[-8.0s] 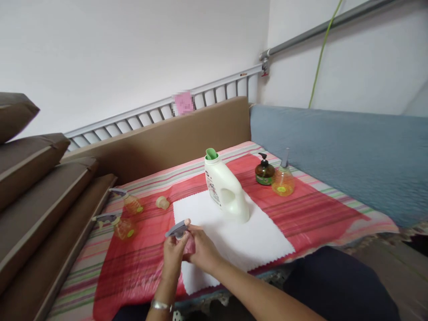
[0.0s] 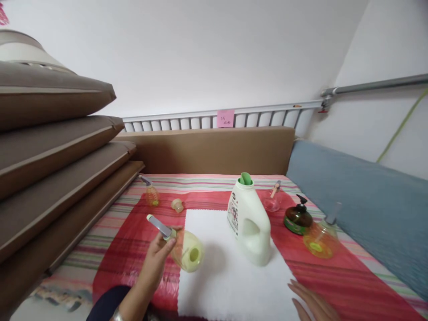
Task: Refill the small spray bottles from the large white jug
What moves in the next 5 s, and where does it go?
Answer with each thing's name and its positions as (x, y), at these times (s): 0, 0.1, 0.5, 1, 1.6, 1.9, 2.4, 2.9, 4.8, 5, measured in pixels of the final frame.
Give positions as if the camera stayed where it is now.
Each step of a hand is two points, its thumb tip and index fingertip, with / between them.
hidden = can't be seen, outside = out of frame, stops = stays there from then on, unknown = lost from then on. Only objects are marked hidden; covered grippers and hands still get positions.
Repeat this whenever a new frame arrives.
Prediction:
yellow spray bottle body: (187, 251) (195, 258) (203, 291) (213, 304) (217, 311) (216, 303) (230, 294) (231, 279) (196, 233) (198, 237)
grey and pale green spray head with tube: (161, 227) (166, 230) (166, 251) (169, 257) (173, 264) (171, 257) (147, 209) (163, 234) stops
large white jug with green spout: (249, 221) (249, 221) (249, 221) (249, 221) (249, 221) (249, 221) (249, 221) (249, 221) (254, 240) (253, 253)
left hand: (175, 236)/(177, 229) (177, 241)/(181, 232) (181, 267)/(186, 257) (185, 261)/(190, 262) (191, 267)/(196, 269) (184, 261)/(189, 260) (157, 216)/(159, 218) (161, 242)/(159, 237) (201, 245)/(193, 222) (203, 251)/(196, 225)

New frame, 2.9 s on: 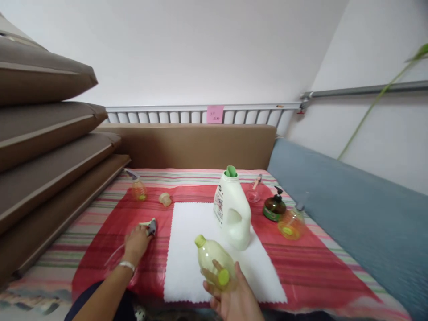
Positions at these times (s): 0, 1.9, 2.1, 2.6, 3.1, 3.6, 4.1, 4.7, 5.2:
yellow spray bottle body: (215, 264) (184, 225) (186, 229) (188, 230) stops
large white jug with green spout: (232, 209) (238, 227) (237, 238) (228, 233) (223, 232) (222, 229) stops
left hand: (148, 235)/(147, 230) (189, 236)/(182, 215) (191, 242)/(184, 218) (191, 247)/(187, 220) stops
right hand: (235, 261)/(217, 261) (240, 204)/(250, 212) (236, 218)/(244, 218) (227, 223)/(235, 221) (222, 219)/(228, 216) (221, 218)/(227, 214) stops

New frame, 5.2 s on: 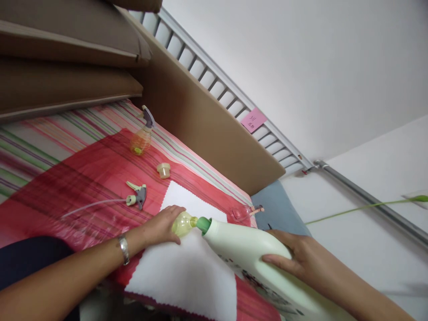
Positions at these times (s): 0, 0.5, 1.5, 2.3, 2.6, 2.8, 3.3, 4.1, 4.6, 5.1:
yellow spray bottle body: (183, 224) (182, 224) (182, 224) (182, 224) (182, 224) (182, 224) (183, 224) (182, 224) (181, 220) (174, 221)
large white jug with green spout: (261, 267) (260, 266) (259, 266) (258, 266) (257, 266) (258, 266) (257, 265) (258, 266) (245, 275) (235, 202)
left hand: (179, 244)/(187, 212) (178, 245)/(187, 212) (179, 245)/(187, 212) (179, 244)/(186, 212) (179, 245)/(186, 212) (179, 244)/(186, 211) (179, 244)/(187, 212) (179, 244)/(186, 211) (179, 237)/(184, 207) (172, 237)/(176, 207)
right hand: (263, 250)/(260, 243) (263, 251)/(261, 244) (263, 251)/(261, 243) (262, 250)/(260, 242) (262, 251)/(260, 242) (263, 251)/(262, 243) (262, 250)/(264, 245) (263, 250)/(263, 244) (258, 264)/(256, 258) (245, 206)/(243, 212)

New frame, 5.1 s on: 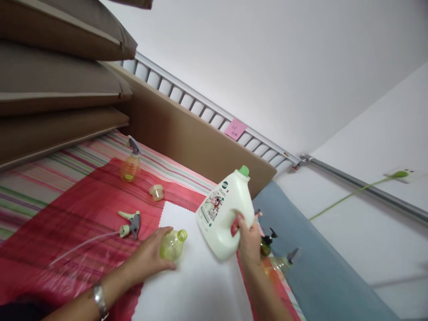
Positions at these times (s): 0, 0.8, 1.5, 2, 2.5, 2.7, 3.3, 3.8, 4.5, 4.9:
yellow spray bottle body: (172, 245) (163, 230) (125, 194) (140, 201) (171, 238) (172, 237) (174, 242) (175, 248) stops
grey and pale green spray head with tube: (134, 225) (134, 225) (175, 220) (209, 216) (252, 208) (239, 210) (204, 215) (193, 219) (195, 231) (197, 230)
large white jug with green spout: (225, 214) (208, 202) stops
left hand: (171, 264)/(172, 229) (167, 246)/(164, 213) (135, 201)/(120, 180) (148, 210)/(137, 188) (173, 252)/(172, 221) (173, 252)/(173, 221) (174, 259)/(173, 226) (176, 268)/(175, 232) (175, 271)/(175, 234) (175, 272)/(175, 234)
right hand: (239, 216)/(239, 222) (228, 219)/(232, 216) unknown

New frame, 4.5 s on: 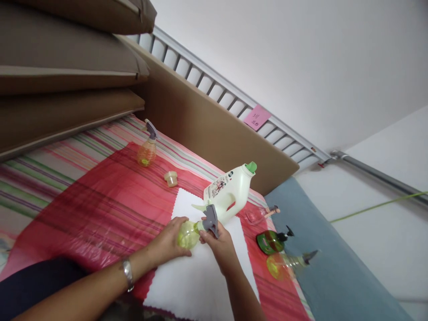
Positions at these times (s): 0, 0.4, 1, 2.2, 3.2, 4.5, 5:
yellow spray bottle body: (188, 235) (188, 235) (186, 236) (184, 241) (179, 238) (179, 241) hidden
grey and pale green spray head with tube: (210, 219) (211, 219) (206, 219) (203, 223) stops
left hand: (189, 254)/(189, 220) (188, 255)/(189, 220) (189, 256)/(189, 221) (197, 229)/(203, 225) (199, 227)/(200, 216) (196, 219)/(200, 220) unknown
right hand: (201, 229)/(202, 219) (201, 227)/(203, 219) (196, 228)/(200, 223) (192, 231)/(197, 230) (190, 229)/(196, 224) (188, 226)/(188, 213) (186, 228)/(188, 217)

